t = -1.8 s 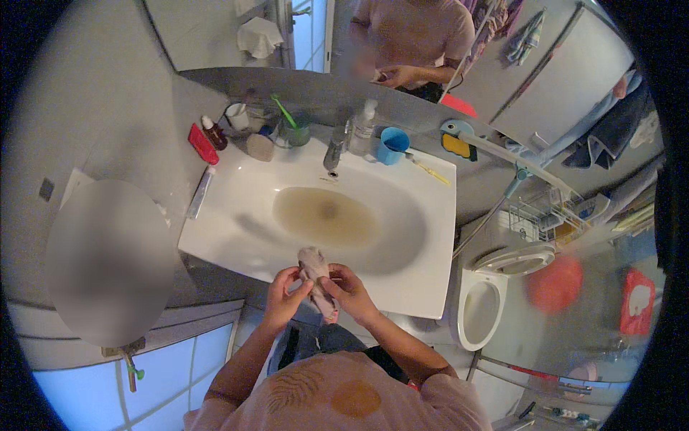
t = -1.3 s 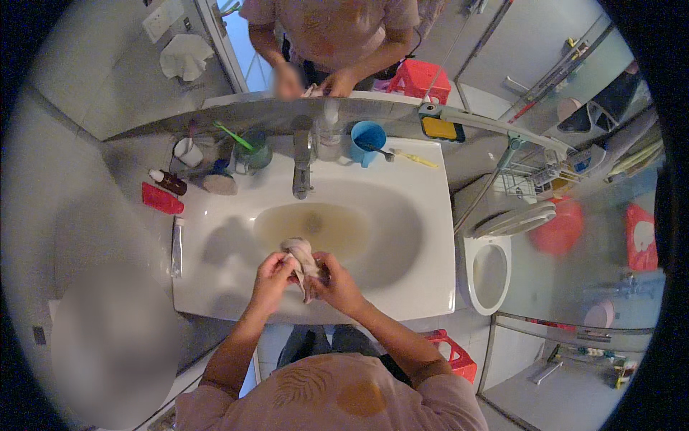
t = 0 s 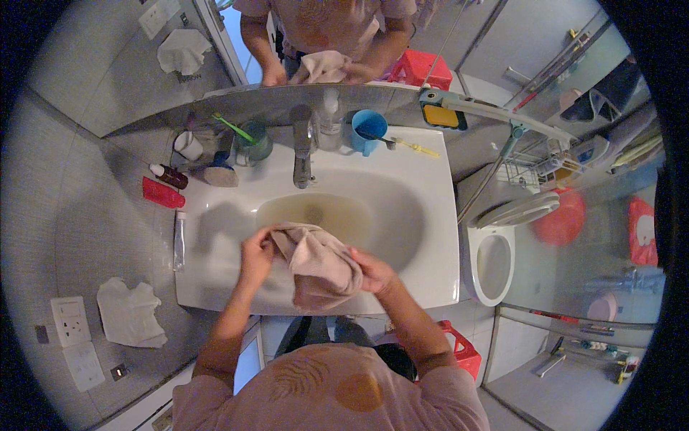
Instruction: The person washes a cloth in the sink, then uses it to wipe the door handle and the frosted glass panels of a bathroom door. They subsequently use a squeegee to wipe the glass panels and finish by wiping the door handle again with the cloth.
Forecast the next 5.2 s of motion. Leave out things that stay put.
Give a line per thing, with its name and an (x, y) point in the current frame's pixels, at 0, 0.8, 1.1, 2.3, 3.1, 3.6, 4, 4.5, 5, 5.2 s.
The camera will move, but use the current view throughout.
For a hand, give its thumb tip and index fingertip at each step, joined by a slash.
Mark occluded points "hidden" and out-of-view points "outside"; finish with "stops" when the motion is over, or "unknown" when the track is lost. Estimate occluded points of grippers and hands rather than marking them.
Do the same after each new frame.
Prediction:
pale pink cloth: (320, 265) (293, 218) (312, 232) (306, 220) (292, 239) (274, 235) (312, 239) (301, 240) (302, 241) (308, 236)
left hand: (283, 243)/(285, 228) (204, 226)/(207, 218) (231, 272)/(238, 267) (219, 230)/(216, 219) (233, 236)/(231, 233) (198, 233)/(199, 230) (248, 237)/(247, 233) (283, 250)/(275, 233) (284, 250)/(279, 233) (280, 243)/(272, 229)
right hand: (349, 247)/(326, 250) (381, 218)/(384, 214) (380, 272)/(382, 265) (402, 209)/(401, 195) (338, 248)/(339, 242) (358, 233)/(359, 231) (372, 220)/(376, 216) (335, 222)/(339, 214) (339, 220)/(346, 212) (332, 233)/(333, 219)

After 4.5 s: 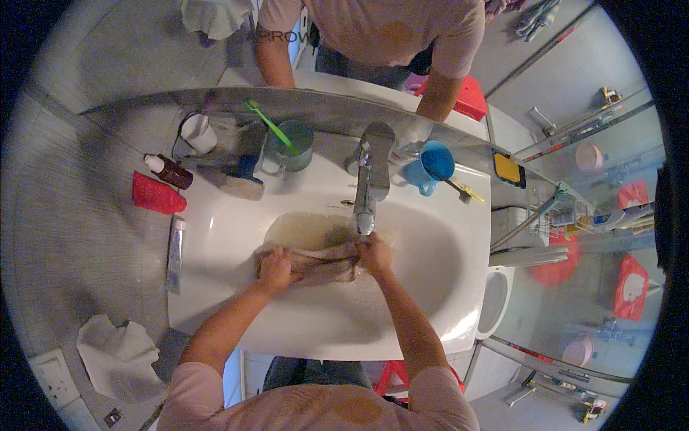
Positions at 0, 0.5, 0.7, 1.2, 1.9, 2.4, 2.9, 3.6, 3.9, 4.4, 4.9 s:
pale pink cloth: (318, 264) (317, 264) (325, 260) (311, 261) (323, 267) (323, 262) (308, 265) (317, 263) (322, 251) (344, 267) (323, 262)
left hand: (295, 274)/(288, 253) (297, 273)/(292, 254) (292, 264)/(286, 248) (298, 237)/(310, 246) (291, 266)/(285, 243) (294, 243)/(309, 247) (293, 247)/(299, 250) (306, 264)/(306, 258) (296, 265)/(299, 259) (318, 277)/(317, 272) (326, 242)/(319, 246)
right hand: (358, 248)/(363, 239) (361, 246)/(368, 237) (351, 260)/(354, 244) (318, 257)/(317, 251) (343, 259)/(351, 240) (317, 259)/(318, 242) (324, 243)/(325, 244) (348, 262)/(347, 261) (366, 234)/(365, 228) (390, 247)/(389, 233) (344, 254)/(351, 246)

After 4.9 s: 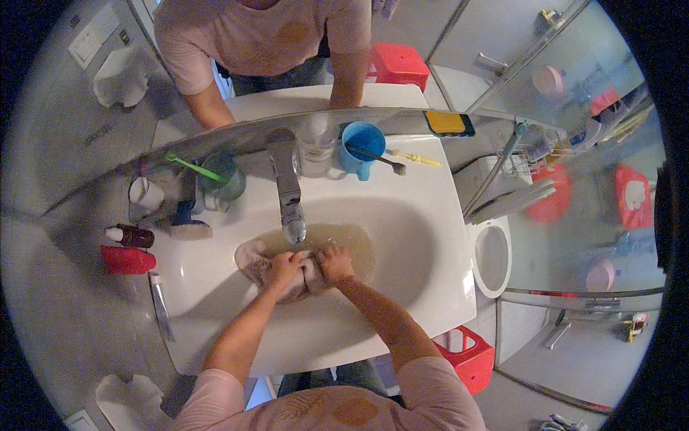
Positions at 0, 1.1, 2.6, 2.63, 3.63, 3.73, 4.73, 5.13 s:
pale pink cloth: (301, 274) (305, 273) (302, 268) (299, 271) (327, 264) (330, 265) (337, 270) (340, 271)
left hand: (298, 254)/(294, 259) (284, 285)/(280, 264) (269, 279)/(254, 256) (270, 282)/(255, 258) (303, 243)/(316, 242) (295, 253)/(309, 250) (351, 249)/(335, 240) (347, 264)/(323, 250)
right hand: (318, 260)/(322, 251) (338, 270)/(335, 242) (305, 279)/(304, 268) (304, 280)/(303, 271) (319, 273)/(311, 276) (332, 276)/(321, 279) (335, 286)/(332, 272) (350, 293)/(338, 266)

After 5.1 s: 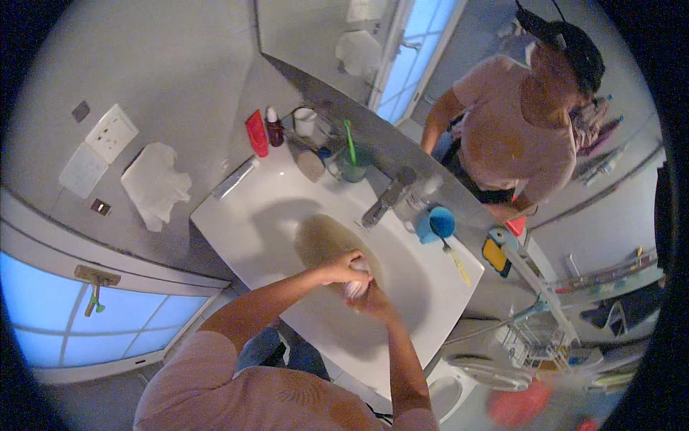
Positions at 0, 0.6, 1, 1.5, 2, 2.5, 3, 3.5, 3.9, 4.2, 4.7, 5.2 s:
pale pink cloth: (357, 278) (269, 280) (154, 350) (123, 360) (116, 361) (124, 385) (112, 401) (127, 396) (132, 393) (112, 385) (122, 372) (125, 334)
left hand: (367, 276)/(361, 258) (252, 260)/(257, 254) (122, 339)/(131, 325) (115, 359)/(118, 357) (99, 367)/(102, 361) (101, 392)/(100, 377) (89, 412)/(87, 397) (113, 409)/(116, 407) (126, 414)/(124, 405) (111, 412)/(109, 411) (143, 394)/(150, 387) (116, 343)/(104, 317)
right hand: (348, 295)/(358, 275) (287, 296)/(290, 271) (161, 331)/(163, 322) (117, 346)/(117, 332) (113, 349)/(114, 344) (120, 359)/(133, 370) (129, 389)/(133, 392) (105, 357)/(110, 355) (115, 361)/(106, 355) (107, 343)/(103, 340) (114, 383)/(114, 374) (114, 331)/(115, 322)

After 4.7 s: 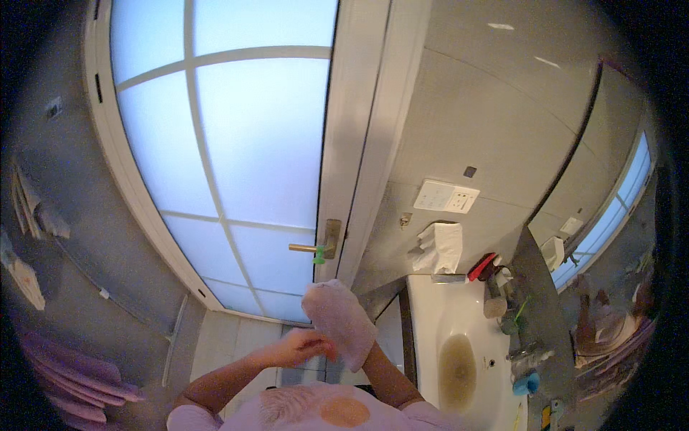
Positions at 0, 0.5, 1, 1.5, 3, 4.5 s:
pale pink cloth: (340, 320) (356, 301) (353, 265) (365, 113) (335, 3) (344, 239)
left hand: (324, 346)/(333, 347) (356, 300)/(353, 276) (271, 273)/(275, 266) (239, 271)/(243, 270) (236, 277)/(240, 276) (236, 304)/(240, 304)
right hand: (313, 316)/(316, 312) (334, 288)/(343, 285) (338, 250)/(341, 251) (334, 122)/(341, 113) outside (341, 222)/(346, 222)

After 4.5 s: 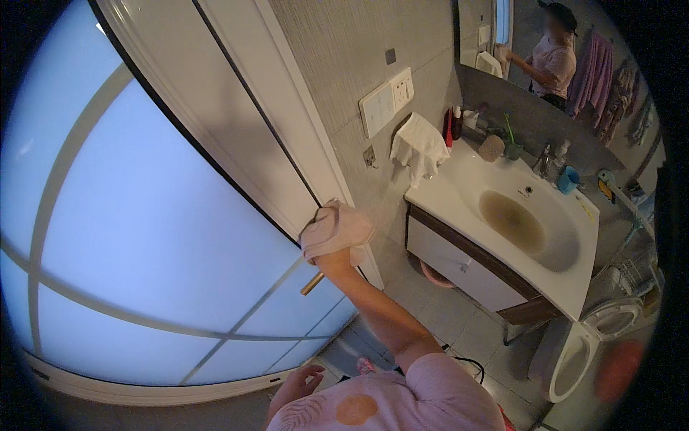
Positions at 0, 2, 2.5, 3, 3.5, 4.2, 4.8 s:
pale pink cloth: (335, 232) (355, 274) (321, 246) (380, 244) (361, 274) (338, 211) (319, 150)
left hand: (320, 376)/(320, 371) (318, 394)/(318, 387) (317, 392)/(319, 386) (309, 372)/(313, 368) (313, 282)/(310, 272) (314, 286)/(313, 279) (285, 329)/(285, 321)
right hand: (316, 221)/(319, 216) (336, 264)/(335, 260) (316, 257)/(320, 247) (374, 240)/(379, 231) (361, 250)/(363, 244) (330, 225)/(331, 211) (302, 179)/(301, 156)

